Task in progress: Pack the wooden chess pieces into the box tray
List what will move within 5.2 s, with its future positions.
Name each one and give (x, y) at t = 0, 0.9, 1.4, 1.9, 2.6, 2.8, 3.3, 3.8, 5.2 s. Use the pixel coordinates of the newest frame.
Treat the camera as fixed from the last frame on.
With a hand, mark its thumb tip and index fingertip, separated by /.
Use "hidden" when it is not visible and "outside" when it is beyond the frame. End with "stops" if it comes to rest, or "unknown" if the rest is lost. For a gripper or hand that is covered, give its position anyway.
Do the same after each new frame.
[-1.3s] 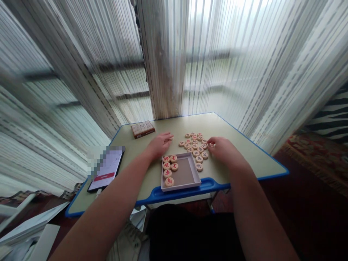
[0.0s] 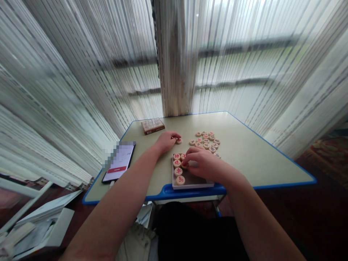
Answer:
round wooden chess piece with red character: (184, 166) (192, 172) (187, 174) (187, 173) (185, 164) stops
round wooden chess piece with red character: (179, 141) (180, 142) (180, 142) (180, 142) (180, 142) (180, 142) (180, 142) (181, 140) (193, 144)
left hand: (175, 139)/(181, 138) (170, 141)/(178, 136) (170, 141)/(179, 137) (170, 141)/(179, 137) (171, 140)/(179, 137) (171, 140)/(179, 137) (172, 140)/(179, 137) (182, 144)/(182, 139) (193, 147)/(195, 141)
right hand: (190, 166)/(183, 167) (192, 174)/(196, 172) (194, 178)/(196, 175) (188, 175)/(189, 175) (187, 168)/(184, 164) (185, 167)/(183, 166) (186, 165)/(183, 164) (193, 154)/(190, 156) (195, 144)/(195, 142)

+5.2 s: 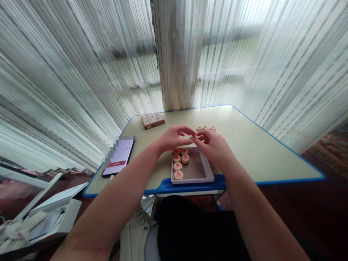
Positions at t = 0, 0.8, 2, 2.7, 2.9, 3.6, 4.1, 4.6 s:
round wooden chess piece with red character: (193, 138) (197, 165) (186, 167) stops
left hand: (193, 141)/(195, 135) (179, 134)/(181, 134) (179, 133)/(180, 135) (180, 133)/(180, 135) (180, 133)/(180, 135) (181, 134)/(182, 135) (188, 135)/(191, 134) (189, 137)/(191, 137)
right hand: (195, 138)/(195, 136) (202, 165)/(197, 166) (188, 168)/(195, 171) (193, 163)/(192, 164) (190, 160)/(190, 159) (211, 136)/(208, 129) (200, 140)/(198, 134) (197, 142)/(198, 136)

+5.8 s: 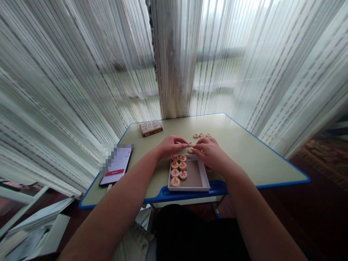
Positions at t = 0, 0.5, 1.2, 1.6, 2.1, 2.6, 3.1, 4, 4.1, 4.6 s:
round wooden chess piece with red character: hidden hidden hidden hidden (192, 145) (188, 166) (192, 170) (184, 166) (184, 166) (192, 172)
right hand: (193, 149)/(191, 150) (195, 149)/(192, 150) (195, 149)/(194, 148) (193, 148)/(190, 149) (193, 145)/(191, 145) (189, 166)/(186, 166) (192, 172)/(189, 169) (186, 167)/(182, 167) (185, 168)/(182, 167) (188, 166)/(182, 157)

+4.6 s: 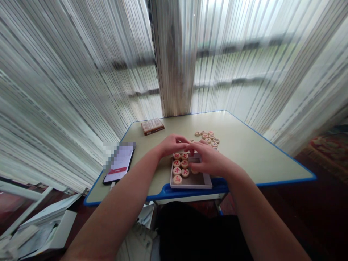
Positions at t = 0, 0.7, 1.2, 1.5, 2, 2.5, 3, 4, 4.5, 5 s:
round wooden chess piece with red character: (194, 170) (193, 170) (192, 168) (193, 169) (190, 170) (184, 172) stops
right hand: (191, 164)/(185, 155) (195, 171)/(196, 170) (196, 170)/(194, 168) (195, 172)/(195, 169) (187, 174)/(190, 170) (187, 175)/(187, 170) (187, 173)/(190, 171) (204, 139)/(202, 133) (201, 141)/(202, 140) (199, 145)/(199, 141)

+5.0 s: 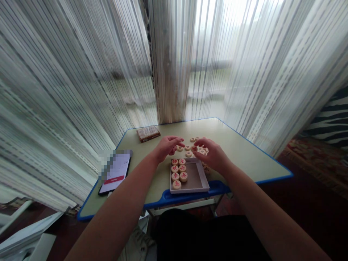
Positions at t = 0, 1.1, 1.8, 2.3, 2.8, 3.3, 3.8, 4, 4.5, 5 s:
round wooden chess piece with red character: (194, 149) (193, 184) (191, 187) (188, 187) (189, 186) (193, 179) (188, 181) (187, 181) (187, 180) (183, 181)
left hand: (183, 138)/(184, 141) (190, 153)/(188, 154) (190, 154)/(187, 157) (190, 155)/(186, 158) (189, 155)/(186, 158) stops
right hand: (194, 150)/(194, 146) (194, 180)/(191, 181) (196, 185)/(195, 183) (195, 185)/(191, 184) (193, 195)/(190, 189) (194, 183)/(195, 183) (191, 186)/(189, 185) (190, 185)/(187, 184) (189, 186)/(187, 183) (187, 187)/(183, 185)

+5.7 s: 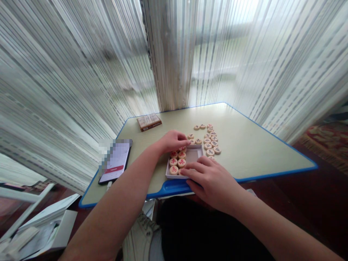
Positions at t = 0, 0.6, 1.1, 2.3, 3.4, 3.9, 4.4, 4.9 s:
round wooden chess piece with red character: hidden (211, 126) (211, 126) (210, 127) (201, 165) (195, 170) (196, 171) (192, 174)
left hand: (192, 143)/(187, 147) (192, 140)/(188, 143) (190, 134)/(191, 136) (184, 126)/(188, 133) (189, 133)/(188, 135) (185, 136)/(185, 138) (181, 142)/(183, 144) (181, 141)/(184, 145)
right hand: (188, 180)/(180, 174) (216, 129)/(209, 129) (206, 140)/(203, 137) (210, 126)/(210, 125) (201, 163)/(199, 163) (195, 165)/(195, 168) (200, 167)/(197, 168) (197, 171)/(194, 172)

